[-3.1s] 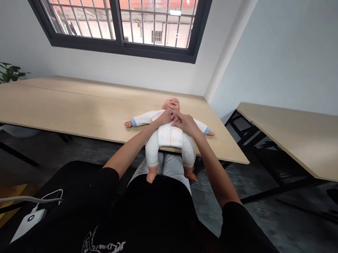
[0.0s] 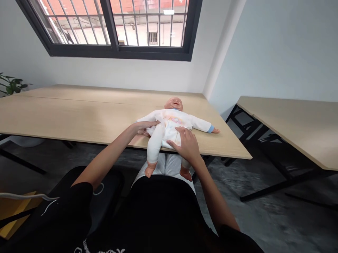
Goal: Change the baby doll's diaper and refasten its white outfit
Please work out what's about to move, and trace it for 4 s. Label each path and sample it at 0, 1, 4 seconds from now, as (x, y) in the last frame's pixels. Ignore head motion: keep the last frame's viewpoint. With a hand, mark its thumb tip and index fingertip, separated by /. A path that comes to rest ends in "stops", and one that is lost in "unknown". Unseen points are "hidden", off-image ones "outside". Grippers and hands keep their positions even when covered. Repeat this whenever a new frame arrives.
white diaper: (171, 136) (170, 136) (178, 135)
right hand: (167, 141)/(175, 129) (166, 142)/(175, 130) (191, 119)/(190, 113)

